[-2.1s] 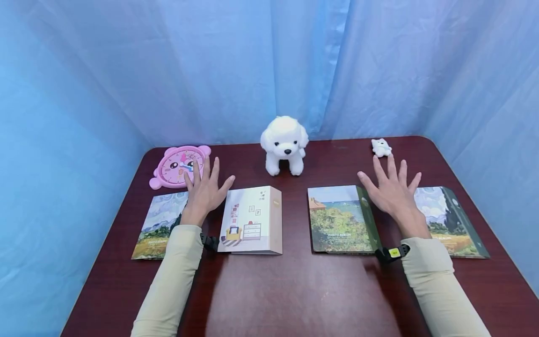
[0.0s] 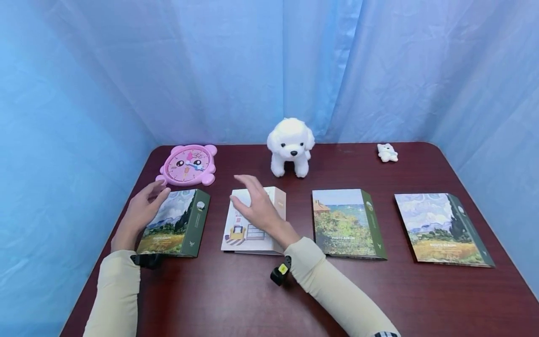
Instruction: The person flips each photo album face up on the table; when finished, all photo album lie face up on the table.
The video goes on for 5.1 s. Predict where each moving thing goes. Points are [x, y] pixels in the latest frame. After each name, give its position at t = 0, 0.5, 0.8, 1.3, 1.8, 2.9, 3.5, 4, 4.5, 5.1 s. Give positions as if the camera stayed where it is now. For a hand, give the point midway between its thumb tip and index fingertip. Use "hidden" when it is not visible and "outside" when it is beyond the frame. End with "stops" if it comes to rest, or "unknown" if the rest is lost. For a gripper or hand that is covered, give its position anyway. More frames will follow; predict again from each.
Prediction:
wheat field painting photo album: [172, 223] [172, 223] [172, 223] [174, 222] [175, 223] [179, 219] [181, 214] [172, 213] [167, 214] [162, 214]
left hand: [173, 184] [164, 198] [165, 199] [166, 203] [172, 210] [179, 209] [183, 199] [173, 194] [167, 196] [164, 199]
right hand: [238, 186] [211, 202] [205, 208] [200, 213] [200, 214] [200, 208] [197, 197] [190, 194] [186, 197] [179, 204]

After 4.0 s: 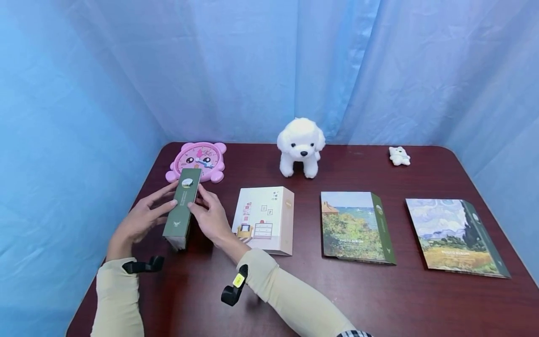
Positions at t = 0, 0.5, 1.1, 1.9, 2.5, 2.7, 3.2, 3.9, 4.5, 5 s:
wheat field painting photo album: [182, 210] [177, 210] [171, 210] [164, 213] [165, 218] [165, 219] [164, 220] stops
left hand: [183, 191] [177, 192] [174, 195] [161, 200] [152, 210] [153, 211] [152, 212] [146, 210] [144, 190] [191, 186]
right hand: [199, 191] [195, 194] [188, 201] [182, 211] [182, 220] [183, 221] [182, 224] [182, 217] [217, 189] [260, 180]

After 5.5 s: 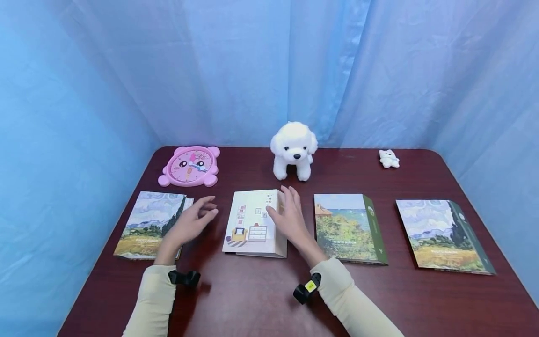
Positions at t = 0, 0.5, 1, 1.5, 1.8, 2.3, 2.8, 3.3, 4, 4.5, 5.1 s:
cream illustrated photo album: [255, 224] [256, 223] [257, 223] [261, 220] [265, 217] [263, 215] [251, 213] [242, 213] [232, 214] [228, 216] [232, 220]
left hand: [221, 203] [241, 212] [248, 216] [254, 217] [260, 215] [258, 212] [250, 199] [242, 198] [233, 199] [223, 201] [219, 207]
right hand: [279, 195] [280, 210] [280, 209] [281, 207] [282, 202] [281, 200] [266, 196] [259, 195] [248, 205] [245, 210] [246, 215]

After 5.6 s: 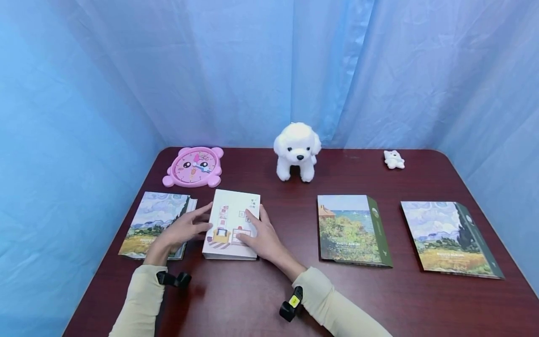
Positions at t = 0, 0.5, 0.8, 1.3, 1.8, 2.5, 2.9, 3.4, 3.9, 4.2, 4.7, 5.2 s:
left hand: [219, 211] [213, 212] [211, 212] [210, 211] [205, 199] [265, 197] [295, 206] [318, 212] [328, 219] [332, 222] stops
right hand: [247, 221] [244, 224] [243, 225] [244, 223] [260, 209] [320, 195] [353, 198] [370, 210] [371, 215] [374, 215] [375, 211] [374, 205]

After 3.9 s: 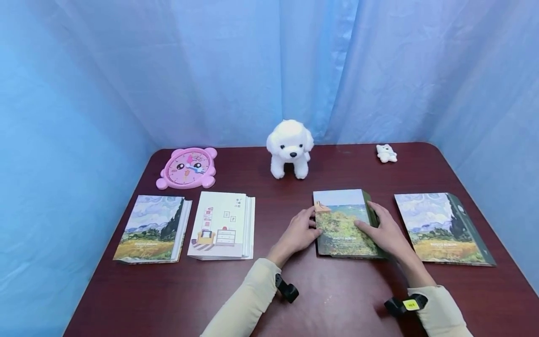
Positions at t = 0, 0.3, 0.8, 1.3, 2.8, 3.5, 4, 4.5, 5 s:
seaside cottage painting photo album: [349, 224] [349, 223] [348, 221] [345, 219] [324, 212] [305, 215] [297, 217] [295, 220] [296, 223]
left hand: [323, 215] [327, 218] [328, 218] [328, 217] [318, 194] [306, 197] [291, 200] [282, 205] [280, 210]
right hand: [365, 209] [368, 209] [369, 205] [367, 199] [334, 190] [317, 205] [310, 210] [307, 216] [308, 219]

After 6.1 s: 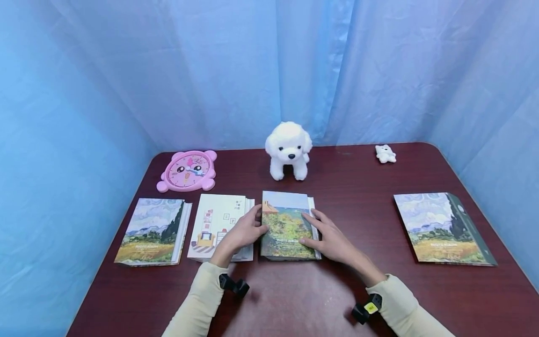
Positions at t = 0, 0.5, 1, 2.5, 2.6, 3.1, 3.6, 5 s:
left hand: [272, 213] [266, 208] [269, 194] [390, 223] [395, 222] [411, 230] [412, 231] [415, 243]
right hand: [305, 225] [306, 225] [330, 216] [468, 222] [470, 223] [465, 219] [464, 222] [469, 212]

